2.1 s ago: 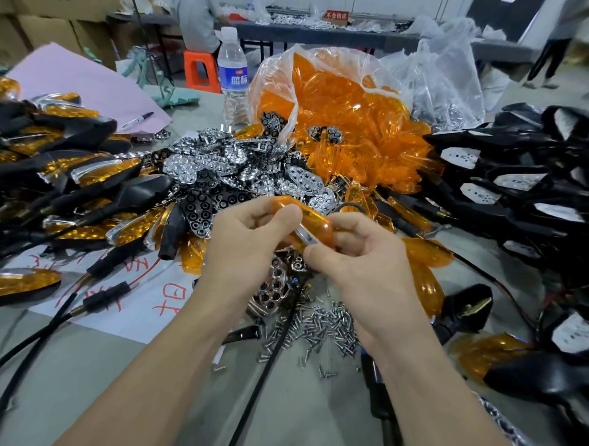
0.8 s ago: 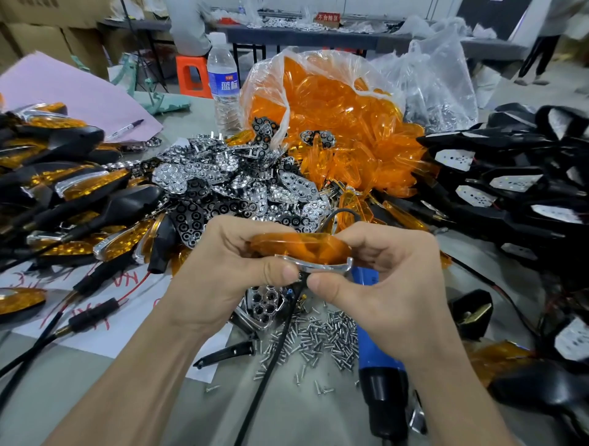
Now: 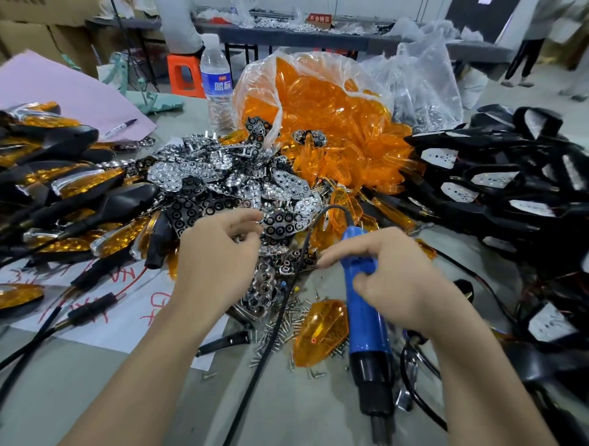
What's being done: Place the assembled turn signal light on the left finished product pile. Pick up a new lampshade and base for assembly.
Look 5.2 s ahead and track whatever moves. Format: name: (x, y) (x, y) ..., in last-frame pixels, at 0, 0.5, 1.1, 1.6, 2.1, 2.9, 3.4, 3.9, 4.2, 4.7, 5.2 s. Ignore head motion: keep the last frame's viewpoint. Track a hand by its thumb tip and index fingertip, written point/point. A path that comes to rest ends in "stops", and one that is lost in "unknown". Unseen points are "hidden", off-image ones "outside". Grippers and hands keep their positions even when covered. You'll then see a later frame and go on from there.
black lamp base with cable: (463, 291) (457, 280) (448, 265) (342, 216) (309, 226) (244, 209) (235, 214) (263, 220) (275, 225) (275, 241) (277, 243)
chrome reflector insert: hidden hidden hidden hidden hidden hidden (281, 203) (278, 231) (289, 248) (287, 226) (278, 240)
left hand: (252, 231)/(268, 217) (347, 255)/(333, 207) (417, 269)/(424, 242) (336, 237)/(353, 195) (310, 246)/(318, 226) (249, 202)/(241, 202) (245, 204)/(244, 192) (271, 214)/(271, 201) (279, 222)/(284, 206) (275, 212)/(283, 208) (281, 215)/(289, 213)
right hand: (362, 277)/(316, 269) (406, 268)/(375, 246) (435, 278)/(422, 267) (329, 216)/(324, 205) (318, 207)/(314, 199) (302, 211)/(288, 221) (296, 202)/(281, 209) (290, 236)/(290, 215) (294, 245)/(300, 225) (293, 243)/(294, 230) (285, 244)/(291, 252)

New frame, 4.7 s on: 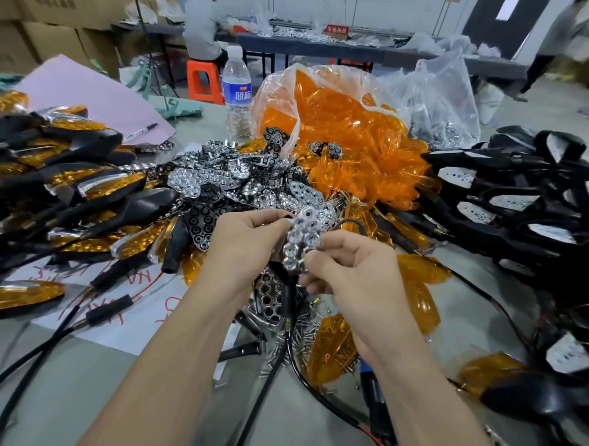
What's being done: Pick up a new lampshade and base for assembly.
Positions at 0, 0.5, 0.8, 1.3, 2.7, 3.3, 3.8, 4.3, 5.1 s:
amber lens with chrome strip: (331, 349) (331, 349) (331, 349) (331, 349) (331, 349) (331, 349) (331, 349) (321, 351) (333, 251)
black lamp base with cable: (288, 253) (291, 256) (293, 256) (306, 255) (310, 258) (306, 252) (298, 246) (296, 250) (298, 260)
chrome reflector insert: (301, 239) (292, 252) (294, 251) (304, 248) (308, 253) (303, 245) (295, 238) (293, 243) (297, 255)
left hand: (289, 224)/(297, 220) (295, 227)/(303, 226) (289, 228)/(304, 220) (304, 247)/(321, 220) (310, 229)/(321, 224) (308, 241)/(315, 225) (307, 239)/(312, 226) (303, 247)/(312, 229) (307, 264)/(315, 232)
right hand: (306, 256)/(308, 244) (298, 257)/(305, 265) (300, 259)/(318, 263) (312, 252)/(310, 244) (308, 262)/(311, 236) (305, 268)/(309, 255) (338, 259)/(330, 236) (309, 320)/(315, 321) (333, 269)/(319, 229)

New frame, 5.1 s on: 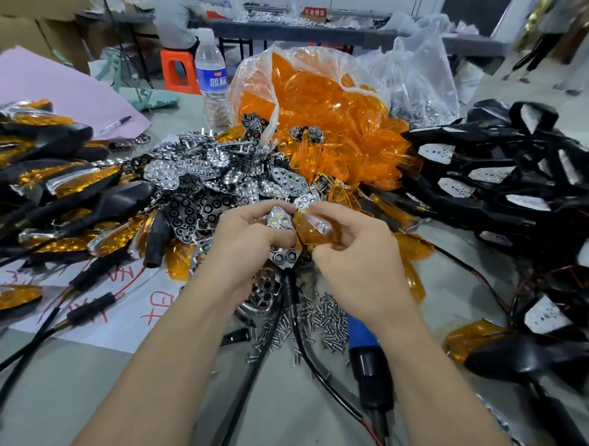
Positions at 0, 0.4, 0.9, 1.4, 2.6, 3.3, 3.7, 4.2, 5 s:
amber lens with chrome strip: (318, 229) (324, 225) (301, 221) (306, 216) (290, 215) (291, 218) (294, 217) (295, 225) (334, 206)
black lamp base with cable: (283, 242) (288, 236) (286, 235) (290, 227) (276, 227) (306, 214) (309, 216) stops
chrome reflector insert: (283, 236) (288, 230) (278, 210) hidden hidden hidden hidden hidden hidden
left hand: (294, 245)/(300, 212) (303, 236)/(304, 202) (303, 223)/(313, 209) (295, 222)/(309, 188) (276, 196)/(290, 189) (274, 204)/(295, 194) (277, 204)/(293, 201) (281, 196)/(295, 194) (333, 235)/(338, 189)
right hand: (319, 247)/(303, 208) (311, 243)/(330, 222) (291, 243)/(295, 195) (298, 239)/(298, 196) (279, 232)/(287, 192) (282, 237)/(289, 201) (285, 233)/(286, 206) (302, 219)/(291, 207) (331, 217)/(328, 191)

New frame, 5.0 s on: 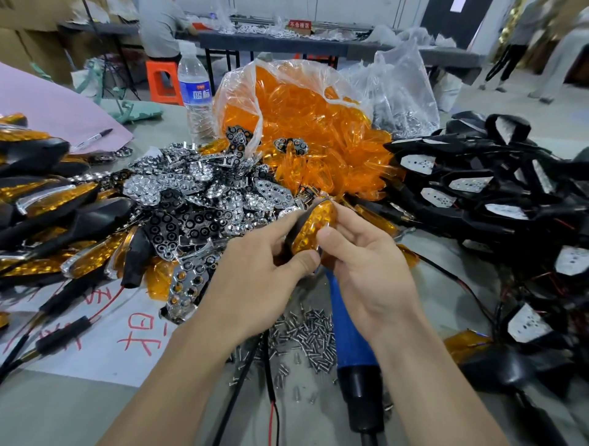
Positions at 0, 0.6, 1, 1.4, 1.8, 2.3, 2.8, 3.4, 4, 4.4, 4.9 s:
amber lens with chrome strip: (315, 228) (320, 227) (326, 233) (326, 237) (312, 236) (332, 220) (307, 237) (305, 242) (286, 237) (298, 224) (309, 207)
black lamp base with cable: (295, 234) (295, 235) (300, 231) (299, 232) (285, 236) (320, 207) (299, 216) (296, 214) (274, 216) (281, 204) (303, 229)
left hand: (317, 253)/(322, 207) (326, 237)/(323, 203) (323, 234)/(335, 213) (318, 235)/(335, 213) (317, 268)/(317, 211) (294, 228)/(273, 190) (301, 238)/(313, 204) (300, 226)/(315, 215) (281, 207)/(293, 217) (276, 207)/(273, 182) (316, 245)/(308, 203)
right hand: (315, 234)/(312, 207) (329, 227)/(316, 209) (331, 225)/(316, 201) (338, 217)/(318, 208) (323, 230)/(316, 211) (340, 228)/(341, 210) (287, 256)/(287, 224) (282, 253)/(287, 215) (281, 264)/(283, 242) (300, 242)/(307, 218) (327, 232)/(327, 193)

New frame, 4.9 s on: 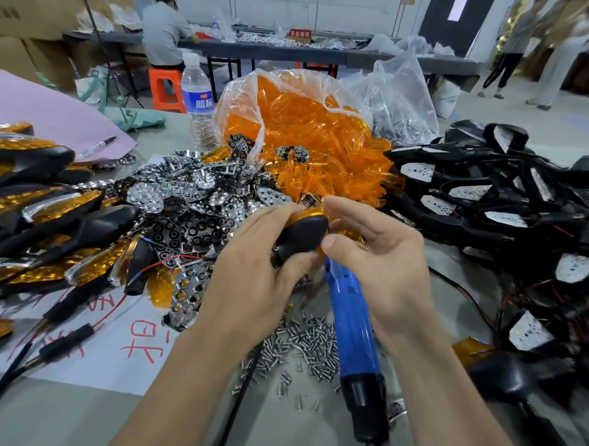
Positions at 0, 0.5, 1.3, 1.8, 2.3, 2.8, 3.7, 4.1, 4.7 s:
amber lens with chrome strip: (306, 215) (308, 210) (322, 228) (304, 254) (299, 260) (296, 257) (302, 255) (298, 260) (276, 248)
black lamp base with cable: (301, 236) (303, 234) (336, 243) (322, 249) (317, 250) (315, 248) (297, 292) (295, 276) (292, 253)
left hand: (313, 252)/(305, 210) (322, 246)/(315, 221) (325, 257)/(336, 236) (300, 233)/(310, 200) (298, 230)/(307, 203) (295, 235)/(307, 210) (307, 227)/(310, 216) (298, 220)/(318, 211) (269, 213)/(288, 215)
right hand: (324, 239)/(324, 201) (310, 238)/(320, 196) (331, 220)/(320, 205) (312, 246)/(298, 216) (303, 245)/(295, 217) (293, 252)/(286, 220) (309, 228)/(292, 205) (299, 242)/(299, 195) (263, 257)/(264, 222)

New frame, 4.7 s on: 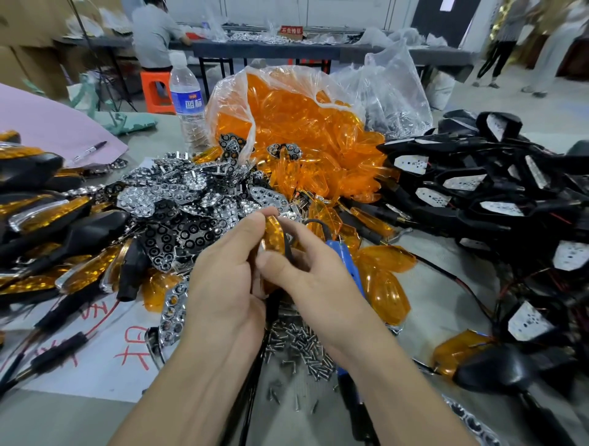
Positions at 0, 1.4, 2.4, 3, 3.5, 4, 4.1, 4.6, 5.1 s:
amber lens with chrome strip: (271, 246) (276, 233) (239, 225) (250, 224) (261, 226) (273, 230) (275, 231) (266, 234) (271, 238)
black lamp base with cable: (287, 252) (292, 237) (257, 233) (268, 228) (278, 230) (290, 234) (292, 236) (284, 237) (292, 240)
left hand: (262, 212)/(282, 212) (300, 257)/(309, 210) (274, 238)/(269, 220) (279, 244)/(286, 209) (285, 243)/(298, 224) (306, 246)/(310, 212) (311, 248)/(310, 208) (295, 253)/(302, 217) (304, 258)/(309, 226)
right hand: (258, 257)/(257, 221) (295, 273)/(285, 206) (294, 306)/(301, 310) (308, 266)/(309, 269) (305, 248)/(301, 239) (305, 248)/(305, 244) (311, 249)/(309, 240) (305, 245)/(303, 247) (306, 242)/(308, 251)

